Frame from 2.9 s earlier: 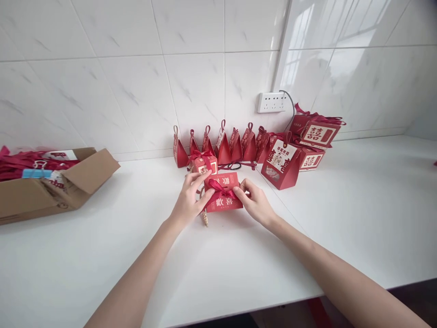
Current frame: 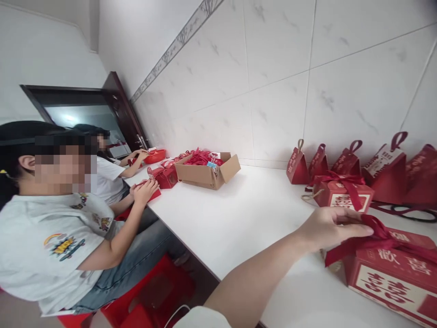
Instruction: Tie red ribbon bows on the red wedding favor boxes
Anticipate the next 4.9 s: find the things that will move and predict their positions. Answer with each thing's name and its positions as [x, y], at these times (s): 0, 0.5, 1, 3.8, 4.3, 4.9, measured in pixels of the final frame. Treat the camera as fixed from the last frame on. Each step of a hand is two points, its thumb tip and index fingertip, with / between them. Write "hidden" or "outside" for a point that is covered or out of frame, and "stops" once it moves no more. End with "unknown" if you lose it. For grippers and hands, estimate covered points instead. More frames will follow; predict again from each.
red favor box with ribbon bow and rope handle: [396, 272] [394, 273] [393, 275] hidden [406, 277] [405, 273]
red favor box with white-lined flaps: [152, 191] [152, 191] [152, 191] [152, 191] [185, 197] [225, 203]

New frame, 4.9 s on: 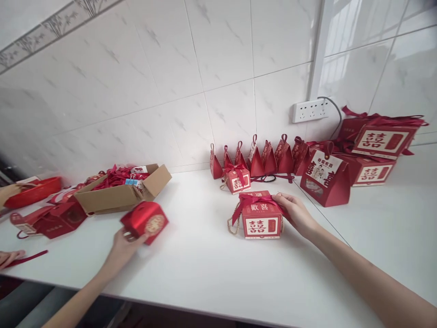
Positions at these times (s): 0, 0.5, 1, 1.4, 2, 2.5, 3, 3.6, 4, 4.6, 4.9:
red favor box with ribbon bow and rope handle: [261, 217] [258, 215] [291, 205] stops
red favor box with white-lined flaps: [145, 222] [201, 193] [232, 201] [233, 202] [238, 205] [240, 205] [241, 209] [241, 203] [244, 207] hidden hidden
left hand: [149, 230]/[137, 225] [238, 206]/[211, 190] [240, 211]/[228, 196] [224, 204]/[218, 197] [231, 208]/[234, 208] [231, 211]/[240, 201] [240, 217]/[236, 192] [228, 215]/[230, 189] [227, 213]/[227, 189] [193, 208]/[199, 210] [221, 236]/[213, 225]
right hand: [272, 193]/[276, 203] [251, 226]/[253, 212] [260, 214]/[263, 185] [268, 207]/[259, 204] [266, 206]/[262, 201] [268, 205]/[254, 189] [254, 225]/[260, 183] [257, 217]/[254, 190] [257, 217]/[255, 196] [255, 205]/[241, 210] [286, 241]/[261, 230]

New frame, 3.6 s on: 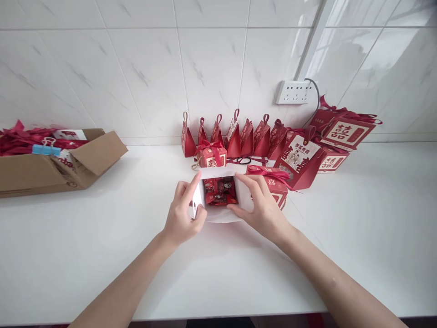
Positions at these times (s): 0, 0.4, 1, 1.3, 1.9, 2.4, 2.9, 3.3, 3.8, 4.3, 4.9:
red favor box with white-lined flaps: [220, 195] [219, 195] [198, 225] [224, 264] [238, 314] [235, 313] [239, 313] outside outside outside outside
bunch of small red and black wrapped candies: hidden hidden hidden hidden hidden hidden hidden hidden outside hidden [400, 325]
left hand: [198, 203]/[202, 171] [196, 200]/[199, 171] [139, 201]/[154, 201] [185, 241]/[175, 221] [194, 322]/outside [194, 322]/[236, 305] outside/[232, 289] outside/[230, 284] outside/[234, 303] outside/[229, 314] outside/[219, 284]
right hand: [232, 204]/[233, 174] [231, 205]/[232, 181] [232, 192]/[215, 197] [268, 237]/[238, 224] [264, 310]/[264, 260] outside/[259, 270] [229, 285]/[222, 258] [245, 309]/[236, 293] outside unknown

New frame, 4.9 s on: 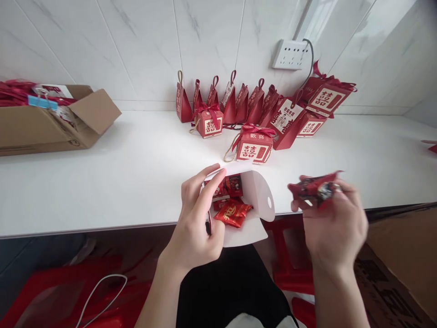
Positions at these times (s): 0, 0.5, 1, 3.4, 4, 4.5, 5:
bunch of small red and black wrapped candies: [314, 190] [275, 182] [276, 182] hidden hidden [268, 195] [285, 193]
right hand: [331, 193]/[331, 186] [276, 177]/[277, 175] [277, 176]/[277, 175] unknown

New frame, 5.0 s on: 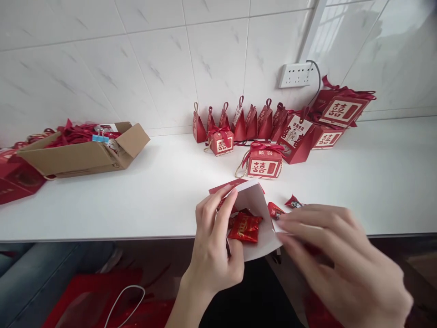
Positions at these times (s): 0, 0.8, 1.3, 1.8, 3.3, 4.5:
red favor box with white-lined flaps: [246, 220] [247, 219] [250, 216] [235, 198] [239, 199] [246, 212]
bunch of small red and black wrapped candies: [285, 210] [285, 210] [285, 210] [285, 210] hidden [273, 190]
flat red and brown snack packets: hidden hidden hidden [297, 258] [280, 181] hidden
red candy packet with gold lettering: [244, 228] [245, 223] [244, 218] [242, 212] stops
left hand: [226, 235]/[234, 192] [229, 236]/[244, 192] [229, 231]/[242, 188] [214, 209]/[219, 172] [221, 207]/[232, 171] [232, 226]/[233, 180]
right hand: [279, 227]/[274, 224] [278, 225]/[267, 237] [264, 226]/[262, 231] [285, 227]/[272, 209] [287, 171]/[287, 179] [260, 189]/[254, 182]

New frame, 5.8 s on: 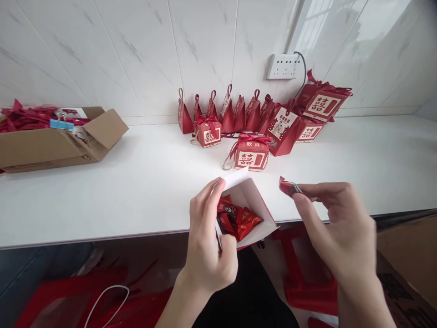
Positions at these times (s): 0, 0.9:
left hand: [222, 231]/[228, 183] [224, 235]/[219, 178]
right hand: [291, 198]/[299, 193] [248, 248]/[243, 237]

